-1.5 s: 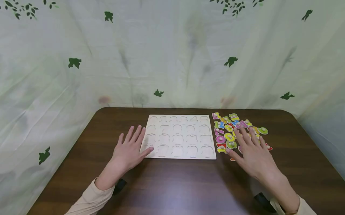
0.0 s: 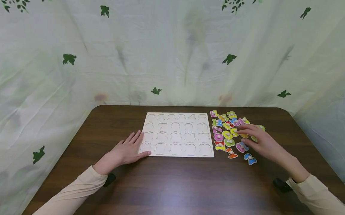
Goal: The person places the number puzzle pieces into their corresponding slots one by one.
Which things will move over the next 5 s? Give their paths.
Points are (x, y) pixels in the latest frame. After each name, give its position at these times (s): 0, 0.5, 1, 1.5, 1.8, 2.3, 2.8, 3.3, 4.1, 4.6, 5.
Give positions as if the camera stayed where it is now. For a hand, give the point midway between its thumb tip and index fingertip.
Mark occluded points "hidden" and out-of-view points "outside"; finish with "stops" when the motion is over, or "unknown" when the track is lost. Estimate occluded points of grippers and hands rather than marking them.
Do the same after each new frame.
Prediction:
pink number 0 puzzle piece: (218, 137) (218, 137) (218, 137) (217, 138) (217, 137) (214, 134) (202, 129) (188, 121) (162, 115) (152, 116) (150, 117)
right hand: (235, 138) (220, 135) (213, 137) (212, 138) (211, 138) (209, 135) (198, 130) (184, 122) (158, 115) (148, 116) (145, 117)

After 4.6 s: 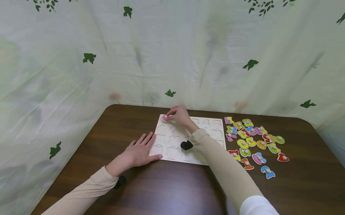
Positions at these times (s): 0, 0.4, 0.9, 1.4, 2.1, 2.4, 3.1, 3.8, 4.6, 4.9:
orange number 1 puzzle piece: (247, 164) (247, 164) (247, 164) (247, 164) (247, 164) (247, 164) (247, 164) (247, 164) (246, 161) (233, 150)
right hand: (161, 117) (159, 119) (159, 118) (165, 116) (181, 118) (192, 124) (224, 141) (242, 162) (239, 160) (227, 150)

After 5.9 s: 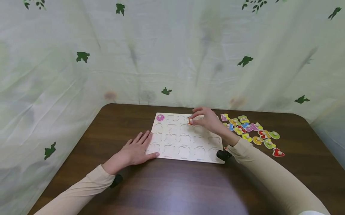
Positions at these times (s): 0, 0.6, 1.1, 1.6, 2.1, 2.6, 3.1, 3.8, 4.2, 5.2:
orange number 1 puzzle piece: (191, 121) (174, 118) (171, 118) stops
blue number 2 puzzle piece: (264, 169) (264, 169) (264, 169) (264, 169) (264, 169) (264, 169) (264, 169) (264, 169) (265, 168) (259, 162)
right hand: (186, 121) (169, 117) (165, 118) (166, 116) (174, 114) (188, 119) (210, 131) (243, 152) (257, 166) (251, 161)

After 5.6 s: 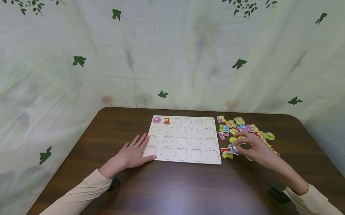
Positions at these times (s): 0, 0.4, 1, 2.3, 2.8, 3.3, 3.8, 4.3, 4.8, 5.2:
blue number 2 puzzle piece: (233, 149) (213, 134) (189, 123) (177, 121) stops
right hand: (228, 149) (207, 135) (184, 123) (174, 117) (183, 116) (203, 125) (221, 138) (232, 148) stops

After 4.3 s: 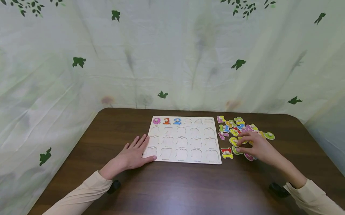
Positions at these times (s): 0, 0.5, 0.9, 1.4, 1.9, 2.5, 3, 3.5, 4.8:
green number 3 puzzle piece: (236, 150) (237, 150) (236, 151) (219, 138) (200, 124) (188, 122) stops
right hand: (231, 149) (233, 151) (231, 150) (215, 137) (196, 123) (184, 120) (185, 120) (197, 117) (253, 127)

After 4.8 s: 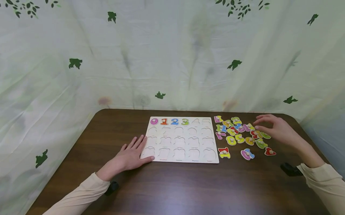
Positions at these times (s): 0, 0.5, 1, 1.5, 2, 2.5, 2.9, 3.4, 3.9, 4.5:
red number 4 puzzle piece: (270, 152) (270, 152) (270, 152) (270, 152) (270, 152) (267, 154) (266, 154) (264, 156) (251, 149) (228, 139)
right hand: (249, 126) (248, 125) (244, 129) (244, 134) (262, 147) (264, 154) (262, 154) (258, 156) (245, 150) (222, 140)

